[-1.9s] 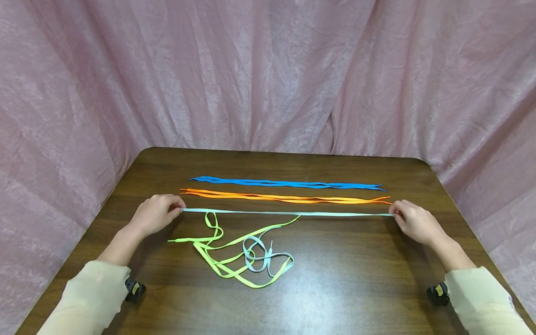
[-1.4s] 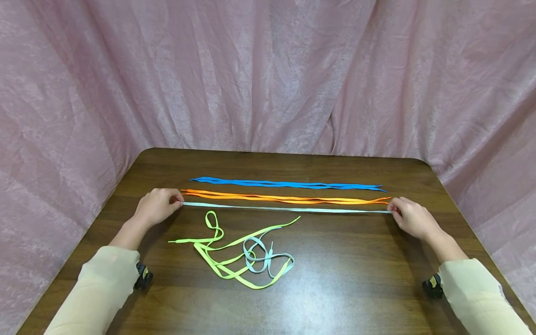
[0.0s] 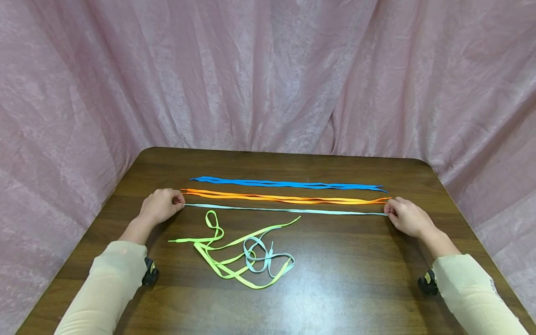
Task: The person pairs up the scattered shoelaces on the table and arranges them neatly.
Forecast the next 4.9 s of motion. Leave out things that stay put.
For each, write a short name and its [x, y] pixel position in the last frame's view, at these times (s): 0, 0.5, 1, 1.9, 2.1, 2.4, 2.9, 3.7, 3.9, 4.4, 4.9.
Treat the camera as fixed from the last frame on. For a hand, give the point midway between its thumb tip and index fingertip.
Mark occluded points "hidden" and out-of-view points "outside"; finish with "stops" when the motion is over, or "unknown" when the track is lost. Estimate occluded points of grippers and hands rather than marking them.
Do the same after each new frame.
left hand: [181, 205] [182, 205] [182, 204] [196, 209] [203, 213] [213, 222] [224, 234] [236, 247] [239, 250] [248, 262] [252, 267]
right hand: [385, 214] [382, 214] [377, 212] [332, 212] [319, 216] [304, 222] [290, 235] [269, 232] [269, 232] [270, 231] [271, 225]

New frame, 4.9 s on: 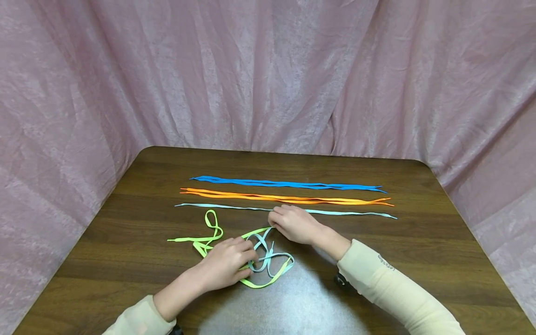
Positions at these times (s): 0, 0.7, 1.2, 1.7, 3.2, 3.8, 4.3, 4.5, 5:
light blue shoelace: [265, 257] [265, 255] [265, 255] [263, 252] [253, 236] [261, 235] [269, 234] [269, 239] [270, 240]
left hand: [251, 267] [250, 234] [254, 236] [240, 238] [216, 242] [211, 237] [209, 236] [212, 237] [225, 237]
right hand: [271, 224] [271, 221] [272, 221] [285, 221] [340, 225] [362, 225] [376, 225] [377, 224] [373, 221]

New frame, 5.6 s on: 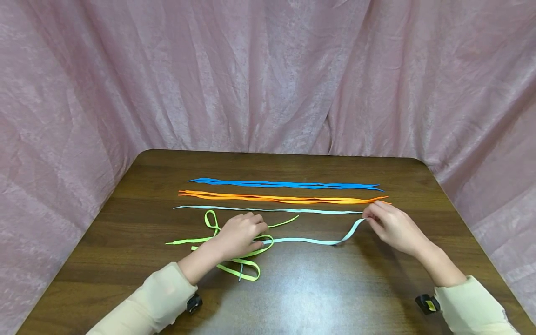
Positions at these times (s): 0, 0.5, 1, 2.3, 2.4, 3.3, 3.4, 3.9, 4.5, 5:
light blue shoelace: [272, 241] [278, 240] [279, 246] [272, 228] [272, 227] [275, 219] [276, 218] [283, 218] stops
left hand: [262, 237] [274, 241] [269, 241] [257, 229] [253, 228] [218, 221] [214, 221] [196, 218] [176, 216] [170, 213]
right hand: [364, 218] [365, 217] [366, 215] [374, 217] [375, 216] [390, 216] [392, 216] [399, 220] [401, 221] [396, 219]

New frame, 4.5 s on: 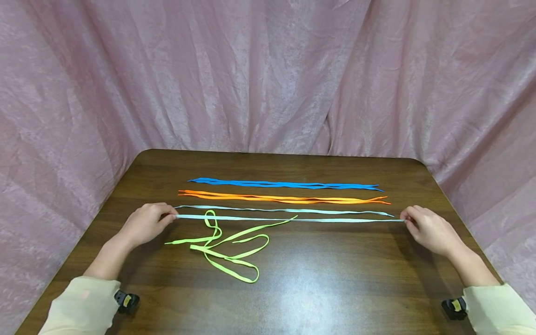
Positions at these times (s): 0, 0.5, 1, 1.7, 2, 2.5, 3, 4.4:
light blue shoelace: [286, 220] [284, 217] [283, 209] [282, 211] stops
left hand: [176, 216] [170, 213] [170, 204] [172, 205] [173, 206] [174, 206] [174, 207] [185, 232]
right hand: [400, 221] [396, 219] [388, 213] [382, 213] [380, 214] [379, 215] [377, 214] [319, 216]

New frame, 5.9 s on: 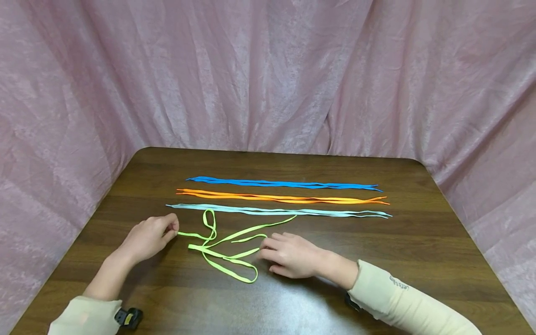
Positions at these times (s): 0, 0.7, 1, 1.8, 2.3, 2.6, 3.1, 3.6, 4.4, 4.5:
neon green shoelace: [204, 248] [204, 247] [209, 247] [223, 242] [230, 241] stops
neon green shoelace: [222, 256] [222, 256] [222, 256] [222, 256] [222, 256] [222, 256] [222, 256] [222, 256] [233, 274] [232, 274]
left hand: [174, 231] [166, 224] stops
right hand: [261, 263] [259, 278] [264, 276] [289, 254] [303, 257] [307, 255] [308, 260] [292, 241] [274, 223] [276, 224]

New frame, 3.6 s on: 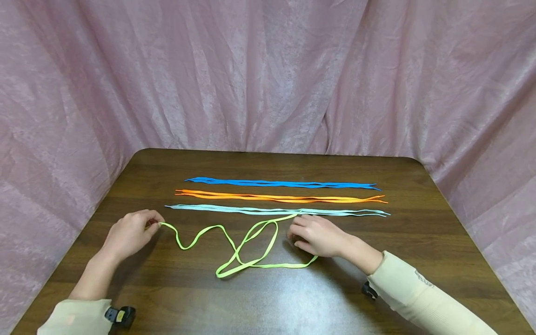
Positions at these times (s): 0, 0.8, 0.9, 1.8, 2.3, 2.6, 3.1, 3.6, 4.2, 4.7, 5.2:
neon green shoelace: [232, 244] [232, 243] [232, 243] [230, 247] [232, 249] [232, 249] [232, 250] [233, 250] [233, 246] [237, 235] [258, 232]
right hand: [290, 240] [273, 223] [275, 224] [278, 243] [288, 260] [282, 257] [254, 243] [236, 243] [235, 245] [235, 237] [260, 235]

